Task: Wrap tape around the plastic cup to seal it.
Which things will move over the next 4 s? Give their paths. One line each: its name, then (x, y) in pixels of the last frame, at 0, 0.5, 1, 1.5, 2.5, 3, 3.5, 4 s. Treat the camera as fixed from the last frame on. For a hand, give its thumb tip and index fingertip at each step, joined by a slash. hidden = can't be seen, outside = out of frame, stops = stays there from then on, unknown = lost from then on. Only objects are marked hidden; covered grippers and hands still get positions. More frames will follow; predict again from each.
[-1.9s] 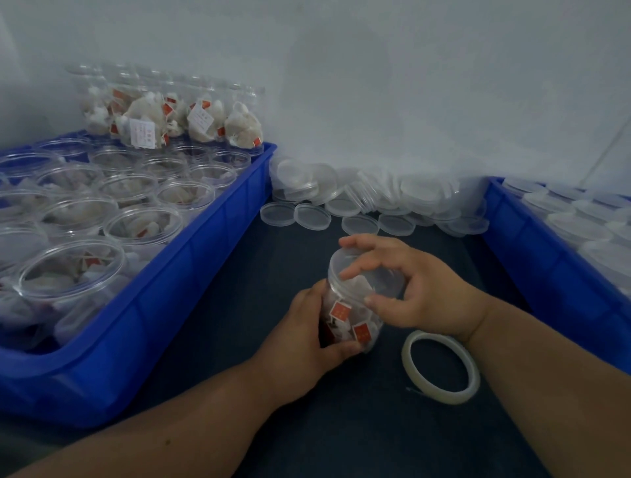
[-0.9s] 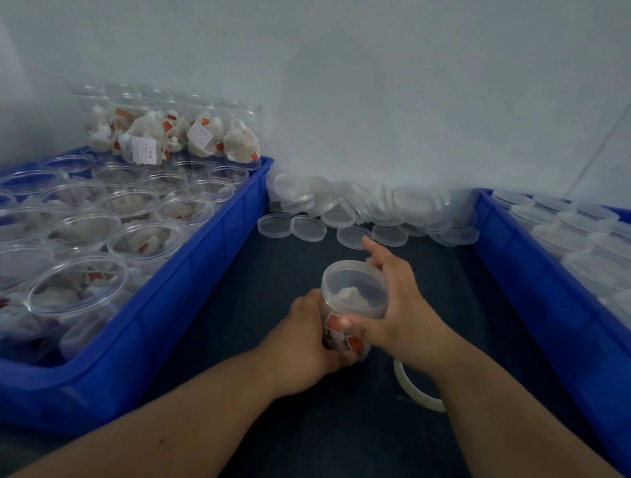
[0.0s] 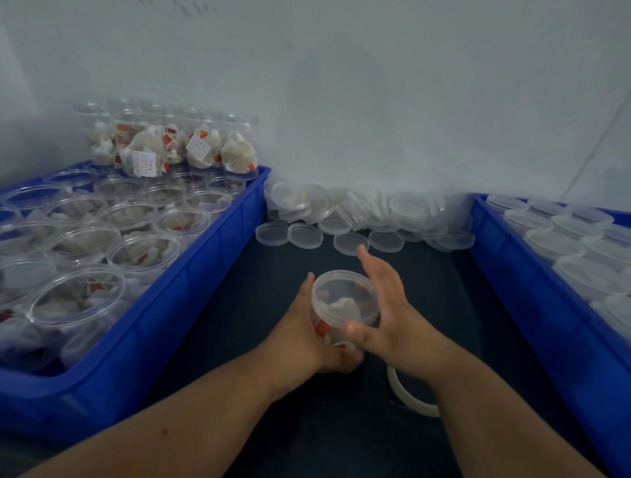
clear plastic cup of tea bags: (341, 325) (347, 340) (345, 329) (353, 341) (353, 333) (353, 333) (356, 346) (379, 420)
translucent round plastic lid: (346, 298) (353, 305) (349, 301) (358, 304) (355, 307) (355, 307) (348, 290) (377, 316)
roll of clear tape: (419, 385) (419, 385) (419, 385) (424, 367) (418, 416) (421, 389) (458, 315) (479, 316)
left hand: (360, 366)/(338, 276) (361, 374)/(366, 309) (370, 376)/(326, 274) (370, 352)/(380, 301) (383, 398)/(383, 404) (361, 369)/(354, 365) (375, 343)/(317, 241) (415, 414)/(372, 306)
right hand: (335, 327)/(356, 245) (334, 345)/(329, 262) (390, 325)/(396, 303) (415, 352)/(418, 361) (390, 416)/(384, 372) (385, 394)/(383, 397) (417, 347)/(405, 340) (427, 372)/(413, 359)

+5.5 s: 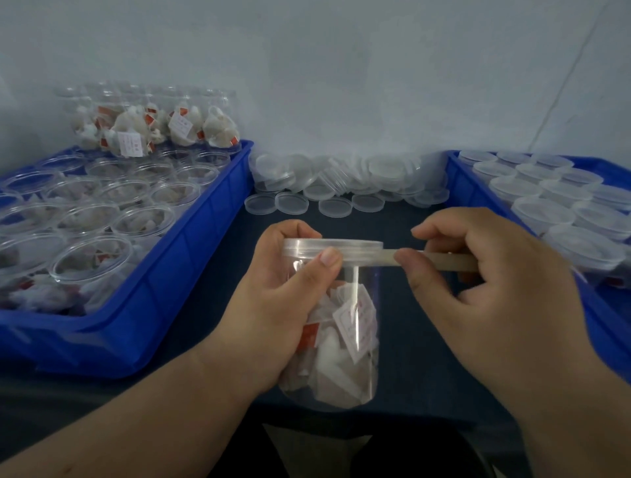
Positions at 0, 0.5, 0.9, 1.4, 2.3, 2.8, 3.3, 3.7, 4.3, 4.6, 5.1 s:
clear plastic cup of tea bags: (331, 327) (336, 335) (338, 329) (328, 329) (338, 328) (349, 335) (341, 326) (325, 336) (335, 337) (326, 323) (341, 340)
translucent round plastic lid: (333, 250) (340, 253) (344, 254) (331, 257) (339, 247) (345, 249) (340, 258) (328, 266) (338, 257) (326, 249) (341, 254)
roll of clear tape: (444, 262) (434, 266) (427, 266) (417, 274) (453, 263) (442, 261) (429, 277) (419, 286) (432, 272) (433, 263) (430, 270)
left hand: (331, 260)/(329, 240) (340, 272)/(333, 244) (353, 275)/(336, 239) (352, 270)/(314, 224) (348, 275)/(323, 221) (352, 279)/(337, 232) (375, 310)/(329, 229) (346, 280)/(320, 232) (348, 288)/(326, 235) (339, 273)/(309, 227) (342, 272)/(329, 238)
right hand: (399, 246)/(410, 237) (395, 255)/(403, 237) (397, 256)/(397, 238) (412, 274)/(393, 239) (428, 261)/(417, 210) (409, 252)/(400, 189) (390, 282)/(388, 212) (423, 275)/(394, 220) (393, 266)/(388, 205) (427, 258)/(415, 189) (399, 257)/(399, 190)

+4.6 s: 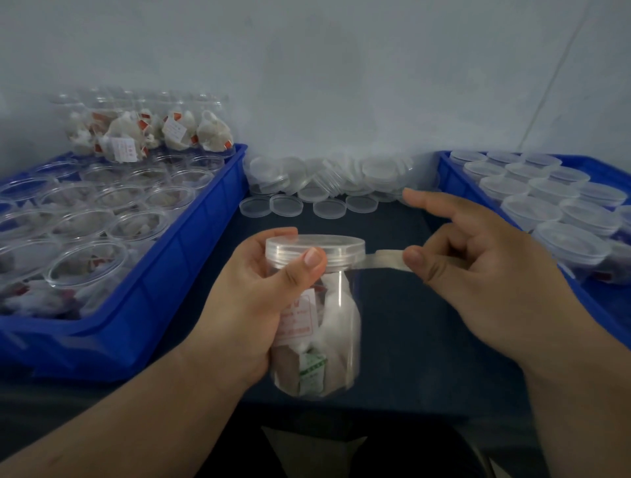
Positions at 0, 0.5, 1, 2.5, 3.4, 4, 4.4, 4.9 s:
clear plastic cup of tea bags: (315, 320) (330, 337) (320, 333) (316, 335) (320, 346) (308, 327) (317, 337) (315, 341)
translucent round plastic lid: (315, 249) (330, 254) (322, 263) (318, 264) (321, 264) (309, 262) (317, 261) (318, 269)
roll of clear tape: (419, 260) (416, 267) (402, 280) (395, 281) (395, 284) (390, 281) (390, 269) (400, 280)
left hand: (326, 271)/(300, 229) (328, 270)/(320, 239) (348, 296)/(306, 219) (342, 291)/(303, 231) (330, 290)/(319, 244) (336, 289)/(304, 227) (331, 275)/(310, 230) (338, 293)/(325, 245)
right hand: (413, 256)/(401, 189) (385, 255)/(385, 191) (368, 274)/(365, 200) (359, 274)/(354, 224) (377, 274)/(367, 218) (354, 280)/(349, 220) (383, 271)/(371, 201) (368, 285)/(352, 243)

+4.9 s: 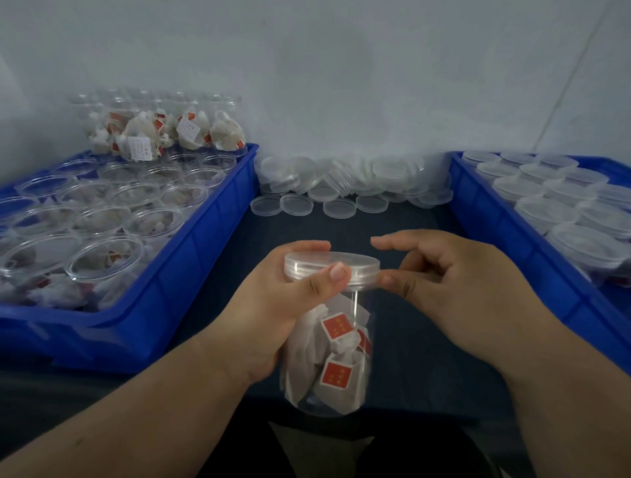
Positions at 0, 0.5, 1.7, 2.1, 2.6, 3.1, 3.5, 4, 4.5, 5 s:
clear plastic cup of tea bags: (328, 337) (317, 329) (316, 333) (329, 344) (319, 311) (317, 316) (319, 313) (308, 299) (310, 293) (305, 308)
translucent round plastic lid: (332, 267) (317, 262) (318, 263) (329, 267) (325, 248) (316, 253) (314, 250) (307, 241) (302, 228) (293, 246)
roll of clear tape: (414, 279) (425, 265) (399, 280) (410, 276) (398, 268) (405, 268) (401, 268) (388, 256) (426, 242) (385, 309)
left hand: (354, 290)/(337, 244) (339, 281)/(317, 234) (343, 282)/(309, 218) (347, 293)/(335, 247) (364, 283)/(304, 200) (349, 269)/(307, 221) (348, 281)/(311, 227) (335, 268)/(304, 219) (332, 260)/(309, 214) (309, 238)/(291, 230)
right hand: (382, 284)/(366, 242) (396, 268)/(381, 224) (398, 276)/(374, 213) (376, 273)/(364, 232) (364, 260)/(364, 264) (368, 264)/(364, 273) (365, 263)/(366, 272) (356, 249)/(355, 257) (424, 229)/(421, 241) (358, 328)/(357, 281)

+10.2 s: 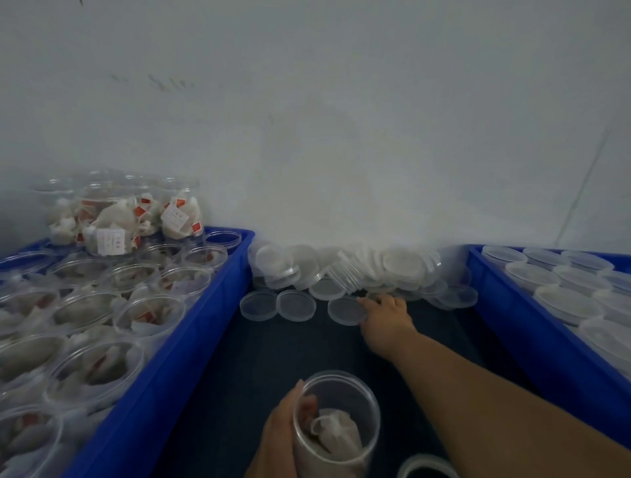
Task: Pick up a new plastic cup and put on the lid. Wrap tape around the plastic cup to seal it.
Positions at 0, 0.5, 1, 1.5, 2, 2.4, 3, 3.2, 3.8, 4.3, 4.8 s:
clear plastic cup of tea bags: hidden (336, 438) (341, 455) (338, 452) (337, 453) stops
translucent round plastic lid: (347, 310) (361, 287) (370, 392) (344, 422) (339, 427) (347, 422) (346, 421) (342, 424) (345, 427) (347, 427) (345, 422)
right hand: (360, 318)/(361, 293) (372, 306)/(368, 309) (396, 383)/(380, 374) (318, 464)/(322, 412) outside/(316, 405) (314, 477)/(358, 354) (317, 472)/(350, 360) (306, 477)/(337, 370) (329, 463)/(353, 361) outside/(366, 355) (334, 460)/(360, 360)

